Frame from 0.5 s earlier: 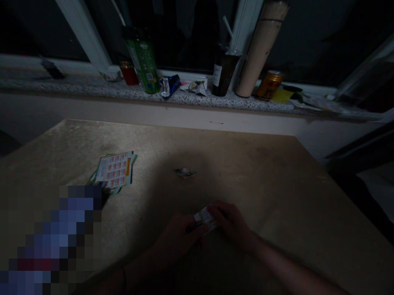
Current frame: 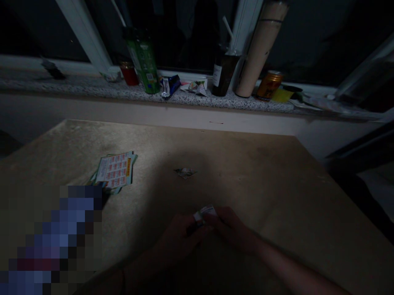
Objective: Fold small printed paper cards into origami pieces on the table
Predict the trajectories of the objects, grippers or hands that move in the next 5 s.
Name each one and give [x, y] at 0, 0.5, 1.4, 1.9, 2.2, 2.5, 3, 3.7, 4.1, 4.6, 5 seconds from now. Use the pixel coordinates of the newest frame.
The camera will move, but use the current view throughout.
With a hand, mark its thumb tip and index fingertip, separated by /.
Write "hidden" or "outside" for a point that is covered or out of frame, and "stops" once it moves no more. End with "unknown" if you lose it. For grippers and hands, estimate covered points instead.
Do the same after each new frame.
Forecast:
left hand: [209, 226]/[204, 240] [197, 215]/[199, 231] [198, 215]/[198, 232] [208, 233]/[201, 249] [208, 231]/[199, 250] [203, 220]/[197, 241] [197, 212]/[194, 233] [190, 203]/[194, 229] [194, 206]/[199, 215] [192, 209]/[192, 208] [198, 211]/[200, 217]
right hand: [206, 216]/[202, 228] [202, 229]/[204, 238] [201, 232]/[209, 247] [206, 221]/[203, 235] [206, 215]/[206, 233] [207, 214]/[206, 232] [211, 210]/[214, 230] [212, 211]/[213, 211] [207, 222]/[201, 218] [203, 231]/[198, 222] [205, 226]/[199, 223]

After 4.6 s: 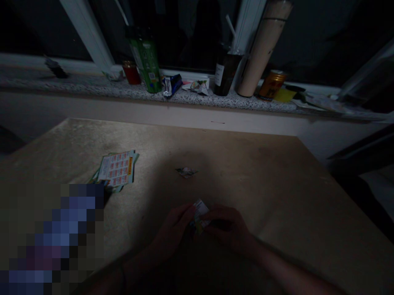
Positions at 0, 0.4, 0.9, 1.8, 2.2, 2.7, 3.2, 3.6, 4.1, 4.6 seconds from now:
left hand: [193, 208]/[193, 207] [199, 210]/[201, 216] [201, 211]/[203, 224] [204, 219]/[203, 229] [205, 218]/[202, 228] [202, 217]/[200, 230] [201, 218]/[201, 229] [200, 216]/[198, 232] [197, 215]/[198, 230] [198, 218]/[191, 232]
right hand: [204, 230]/[199, 221] [206, 225]/[200, 222] [206, 224]/[207, 217] [208, 216]/[209, 211] [208, 215]/[205, 219] [209, 211]/[206, 216] [210, 211]/[206, 217] [210, 211]/[205, 218] [209, 210]/[205, 217] [211, 207]/[207, 212]

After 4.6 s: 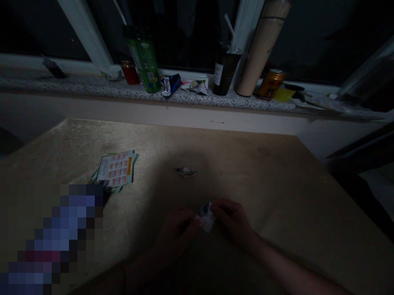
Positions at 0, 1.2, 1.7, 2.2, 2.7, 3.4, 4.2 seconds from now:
small folded printed paper card: [206, 217] [206, 225] [202, 225] [202, 224] [206, 221] [209, 223] [211, 229]
left hand: [197, 217]/[190, 232] [200, 221]/[200, 233] [200, 221]/[201, 230] [200, 218]/[200, 227] [200, 216]/[200, 227] [202, 216]/[200, 231] [201, 219]/[201, 233]
right hand: [211, 207]/[207, 212] [206, 213]/[205, 221] [204, 219]/[205, 223] [207, 217]/[213, 231] [208, 212]/[205, 227] [207, 219]/[207, 231] [211, 211]/[213, 225]

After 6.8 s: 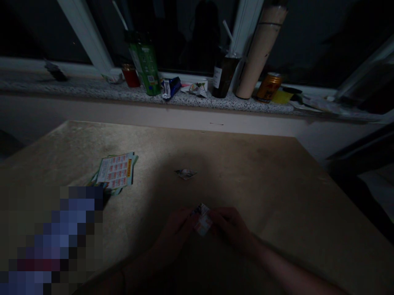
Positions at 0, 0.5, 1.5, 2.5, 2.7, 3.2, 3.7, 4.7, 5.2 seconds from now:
left hand: [197, 212]/[200, 224] [195, 210]/[197, 220] [192, 210]/[196, 208] [199, 215]/[199, 212] [198, 215]/[200, 214] [207, 236]/[209, 217] [196, 212]/[200, 211] [195, 206]/[197, 210] [194, 205]/[199, 212]
right hand: [209, 211]/[214, 231] [209, 215]/[210, 231] [210, 227]/[202, 220] [204, 248]/[202, 230] [204, 247]/[202, 229] [204, 241]/[203, 228] [211, 218]/[207, 207] [204, 229]/[201, 216] [203, 237]/[201, 218]

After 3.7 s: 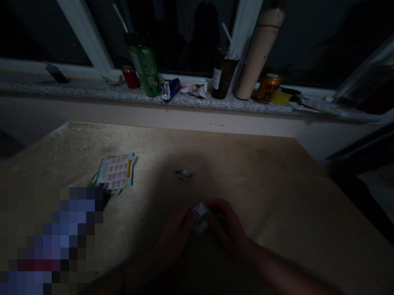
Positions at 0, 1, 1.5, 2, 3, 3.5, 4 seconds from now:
left hand: [195, 213]/[200, 212] [194, 207]/[197, 211] [194, 205]/[199, 213] [192, 210]/[197, 206] [204, 226]/[207, 212] [204, 219]/[208, 216] [204, 218]/[200, 203]
right hand: [211, 218]/[207, 207] [204, 229]/[201, 217] [202, 238]/[201, 218] [203, 239]/[201, 222] [209, 218]/[212, 216] [208, 216]/[210, 212] [210, 213]/[212, 208]

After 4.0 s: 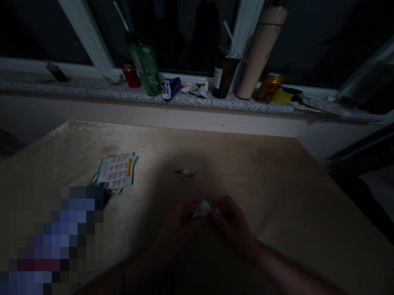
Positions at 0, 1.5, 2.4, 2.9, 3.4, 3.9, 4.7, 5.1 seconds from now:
left hand: [204, 218]/[201, 203] [203, 213]/[205, 229] [202, 212]/[201, 226] [202, 210]/[206, 224] [199, 212]/[200, 216] [197, 209]/[197, 216] [201, 215]/[206, 227] [206, 219]/[207, 230]
right hand: [211, 213]/[213, 208] [213, 212]/[219, 214] [210, 212]/[208, 226] [211, 213]/[211, 226] [212, 212]/[213, 225] [212, 212]/[212, 225] [211, 213]/[205, 221] [209, 218]/[203, 226]

